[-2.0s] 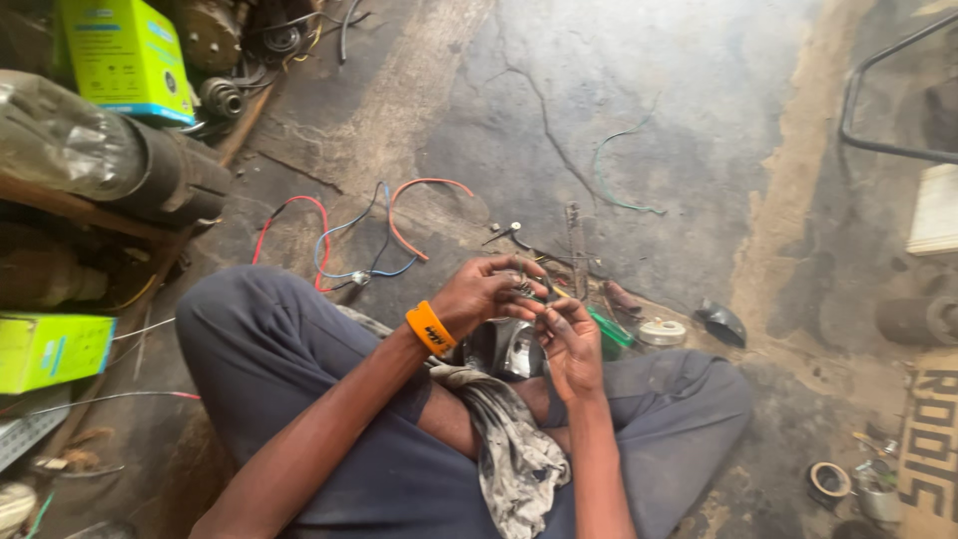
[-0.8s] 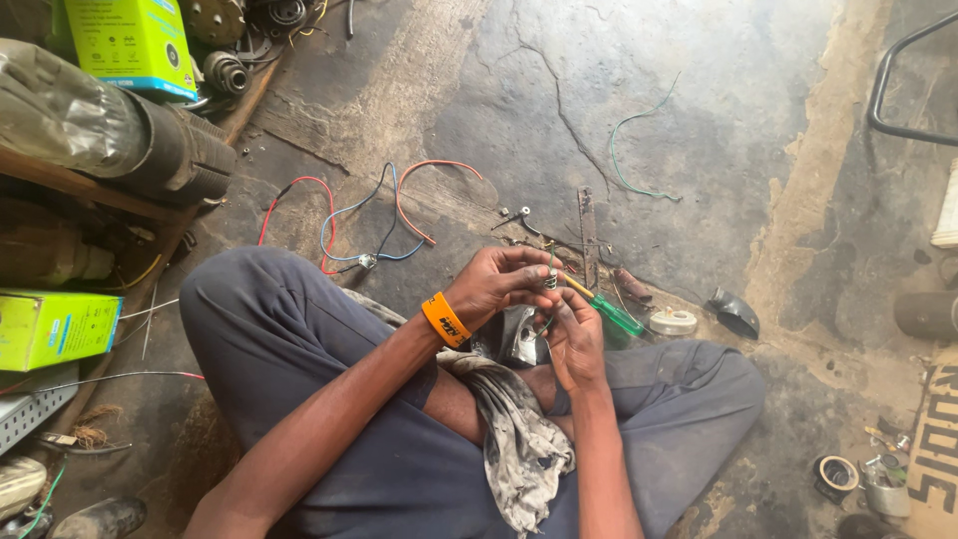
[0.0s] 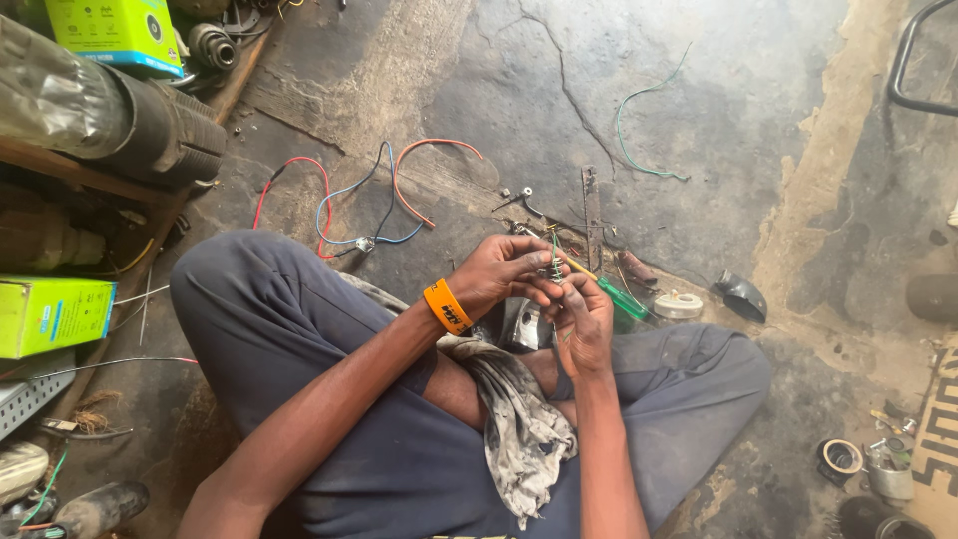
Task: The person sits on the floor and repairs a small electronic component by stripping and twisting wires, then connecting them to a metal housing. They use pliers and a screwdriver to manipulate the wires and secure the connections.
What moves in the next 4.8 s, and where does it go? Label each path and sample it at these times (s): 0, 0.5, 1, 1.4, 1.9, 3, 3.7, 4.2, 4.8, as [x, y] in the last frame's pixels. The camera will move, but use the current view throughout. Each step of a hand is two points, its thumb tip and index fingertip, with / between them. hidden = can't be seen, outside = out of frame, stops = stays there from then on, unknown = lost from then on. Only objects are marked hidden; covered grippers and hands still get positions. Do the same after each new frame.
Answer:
small metal spring contact: [555, 268] [559, 266] [556, 256] [556, 261] [547, 275] [544, 280] [539, 279] hidden hidden
short green wire: [555, 292] [559, 291] [563, 288] hidden hidden hidden hidden [549, 272] [541, 277]
left hand: [546, 253]/[562, 260] [549, 254]/[565, 258] [543, 252]/[557, 243] [547, 256]/[556, 250] [548, 274]/[545, 267] [542, 281]/[542, 270] [537, 284]/[542, 268] [529, 279]/[535, 267] [539, 282]/[543, 270]
right hand: [570, 289]/[563, 284] [569, 285]/[564, 288] [569, 277]/[560, 269] [570, 272]/[566, 259] [558, 278]/[558, 269] [554, 282]/[559, 276] [554, 279]/[559, 273] [573, 277]/[575, 268] [556, 279]/[557, 269]

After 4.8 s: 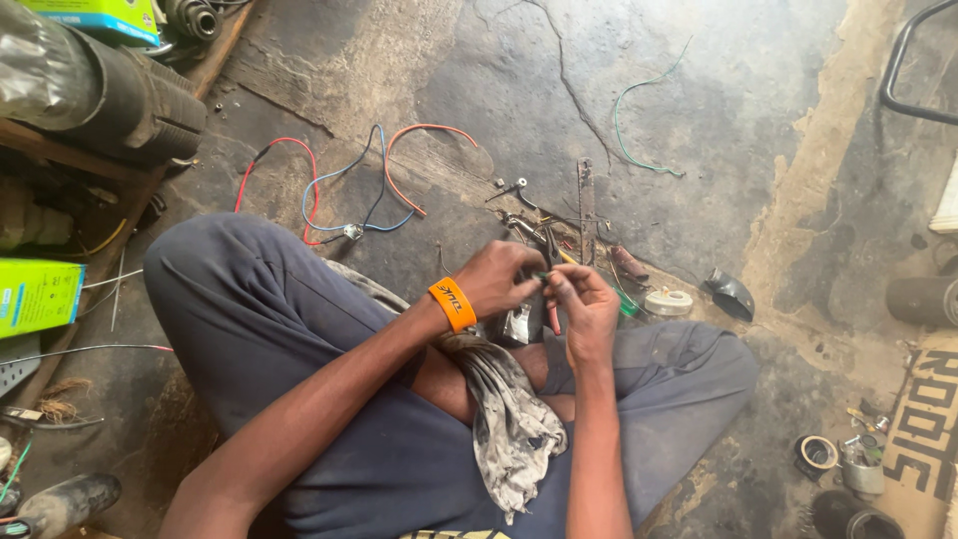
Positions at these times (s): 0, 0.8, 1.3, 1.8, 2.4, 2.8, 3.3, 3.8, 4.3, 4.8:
small metal spring contact: hidden [533, 253] [533, 236] [540, 239] [552, 246] [548, 244] [548, 241] [529, 224] [523, 222] [532, 237]
short green wire: [539, 275] [529, 269] [533, 269] [537, 265] [546, 267] [543, 271] [537, 274] [522, 262] [513, 269] [522, 301]
long green wire: [615, 109] [615, 109] [615, 109] [615, 109] [615, 109] [615, 109] [615, 109] [615, 109] [607, 123] [613, 197]
left hand: [537, 281]/[541, 268] [531, 238]/[542, 240] [529, 244]/[540, 221] [540, 250]/[546, 224] [545, 257]/[560, 230] [544, 248]/[554, 231] [545, 242]/[552, 236] [535, 236]/[540, 219] [520, 233]/[536, 212] [521, 241]/[535, 226]
right hand: [554, 278]/[556, 268] [518, 290]/[516, 269] [530, 290]/[520, 288] [530, 291]/[522, 290] [546, 283]/[532, 279] [546, 288]/[527, 290] [536, 292]/[517, 296] [557, 262]/[544, 256] [647, 188]/[650, 169] [612, 233]/[614, 225]

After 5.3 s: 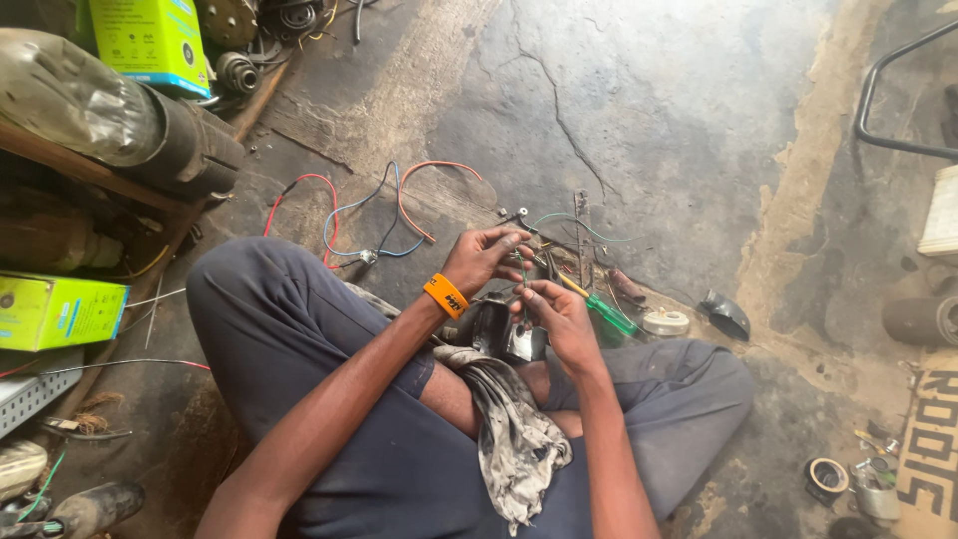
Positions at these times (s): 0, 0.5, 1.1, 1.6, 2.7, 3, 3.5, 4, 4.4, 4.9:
small metal spring contact: [522, 247] [528, 249] [533, 264] [530, 264] [538, 288] [544, 297] [539, 290] [537, 301] [531, 308] [525, 310]
short green wire: [524, 281] [519, 283] [502, 299] [514, 294] [569, 289] [584, 288] [566, 285] [562, 289] [568, 292] [653, 249]
left hand: [519, 237]/[532, 237] [525, 243]/[529, 238] [530, 250]/[534, 250] [532, 252]/[539, 254] [537, 291]/[547, 293] [527, 292]/[542, 295] [534, 286]/[542, 286] [534, 301]/[537, 308] [529, 308]/[532, 311] [526, 304]/[529, 311]
right hand: [527, 293]/[516, 292] [522, 293]/[513, 290] [517, 298]/[506, 291] [525, 294]/[515, 291] [551, 279]/[544, 273] [633, 262]/[628, 257] [597, 263]/[588, 260] [596, 263]/[588, 260] [610, 262]/[604, 257] [703, 282]/[710, 277]

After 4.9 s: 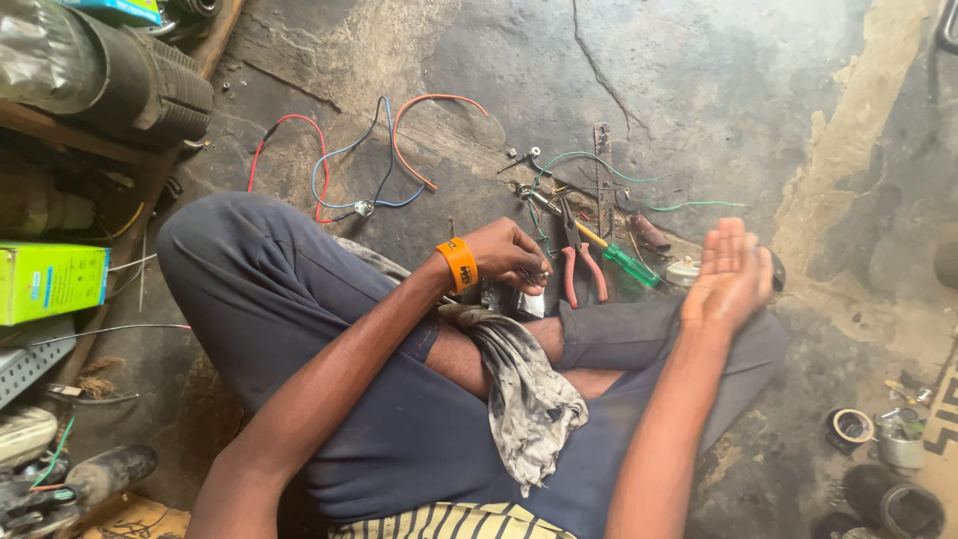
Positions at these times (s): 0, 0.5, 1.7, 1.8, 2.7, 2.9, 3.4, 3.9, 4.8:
small metal spring contact: [542, 273] [497, 187] [507, 178] [507, 178] [519, 191] [516, 196] [538, 225] [551, 234] [551, 235]
long green wire: [575, 153] [575, 153] [575, 153] [575, 153] [608, 210] [599, 211] [700, 160] [681, 149] [652, 142]
left hand: [542, 267]/[545, 273] [500, 174]/[508, 176] [494, 160]/[507, 162] [495, 163]/[509, 165] [512, 180]/[523, 179] [511, 183]/[524, 185] [536, 222]/[547, 218] [545, 232]/[556, 229] [548, 232]/[558, 230]
right hand: [746, 238]/[754, 230] [592, 147]/[595, 135] [521, 236]/[525, 225] [520, 236]/[524, 225] [625, 221]/[627, 195] [605, 209]/[603, 197] [629, 201]/[631, 194] [584, 211]/[579, 204] [578, 214]/[575, 203]

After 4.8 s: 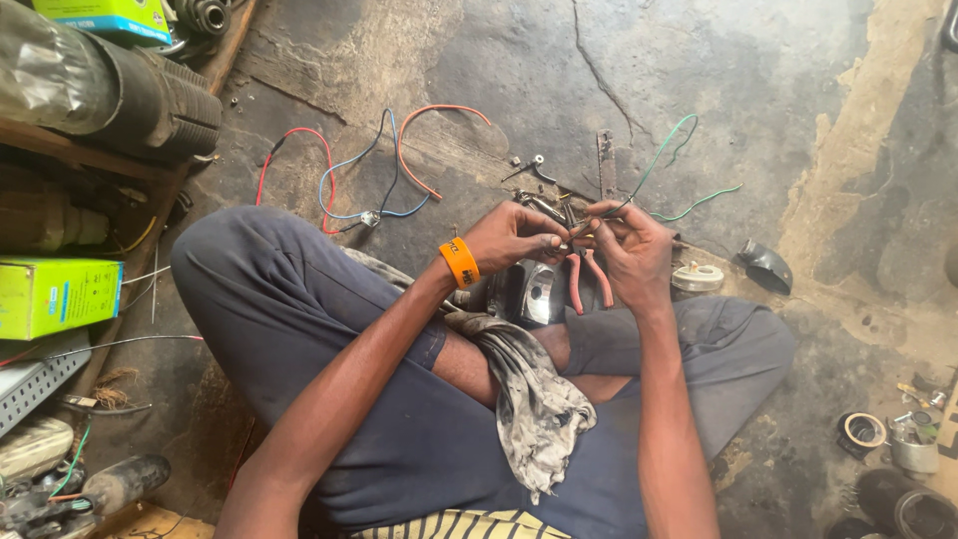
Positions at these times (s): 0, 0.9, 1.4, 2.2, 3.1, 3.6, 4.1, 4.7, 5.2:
small metal spring contact: [566, 243] [561, 244] [561, 245] [559, 245] [559, 247] [559, 246] [557, 237] [544, 207] [495, 160]
long green wire: [663, 145] [634, 141] [626, 147] [638, 175] [620, 167] [605, 164] [579, 169] [548, 157] [502, 274]
left hand: [563, 240]/[573, 238] [557, 239]/[564, 240] [557, 237]/[564, 239] [557, 236]/[561, 238] [553, 239]/[558, 240] [554, 238]/[557, 239] [553, 226]/[557, 225] [536, 193]/[540, 190] [482, 141]/[486, 139]
right hand: [594, 221]/[590, 210] [574, 236]/[575, 219] [578, 235]/[577, 226] [580, 239]/[573, 230] [579, 232]/[589, 219] [592, 222]/[588, 212] [575, 231]/[568, 230] [511, 270]/[503, 283] [502, 414]/[501, 418]

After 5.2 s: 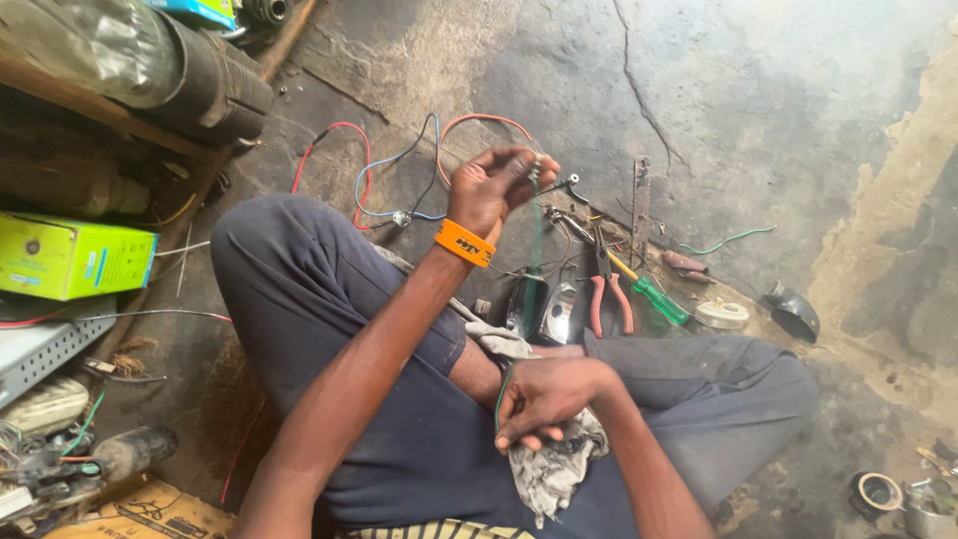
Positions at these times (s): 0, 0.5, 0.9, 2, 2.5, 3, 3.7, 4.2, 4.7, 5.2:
small metal spring contact: [534, 175] [575, 209] [581, 216] [585, 225] [594, 232] [597, 240] [598, 248] [589, 244] [587, 227] [583, 228]
long green wire: [531, 292] [531, 325] [572, 354] [482, 330] [633, 387] [603, 371] [601, 361] [592, 342] [648, 356] [572, 266]
left hand: [524, 155]/[528, 153] [565, 200]/[570, 195] [571, 206]/[586, 194] [581, 217]/[594, 212] [585, 233]/[596, 219] [587, 245]/[602, 232] [591, 255]/[610, 218] [580, 246]/[597, 209] [579, 226]/[585, 220] [581, 234]/[585, 218]
right hand: [512, 436]/[511, 440] [570, 268]/[561, 264] [568, 268]/[549, 285] [569, 260]/[553, 268] [573, 261]/[547, 278] [616, 254]/[610, 242] [610, 254]/[611, 242] [601, 254]/[599, 236] [560, 273]/[554, 265] [570, 283]/[557, 286]

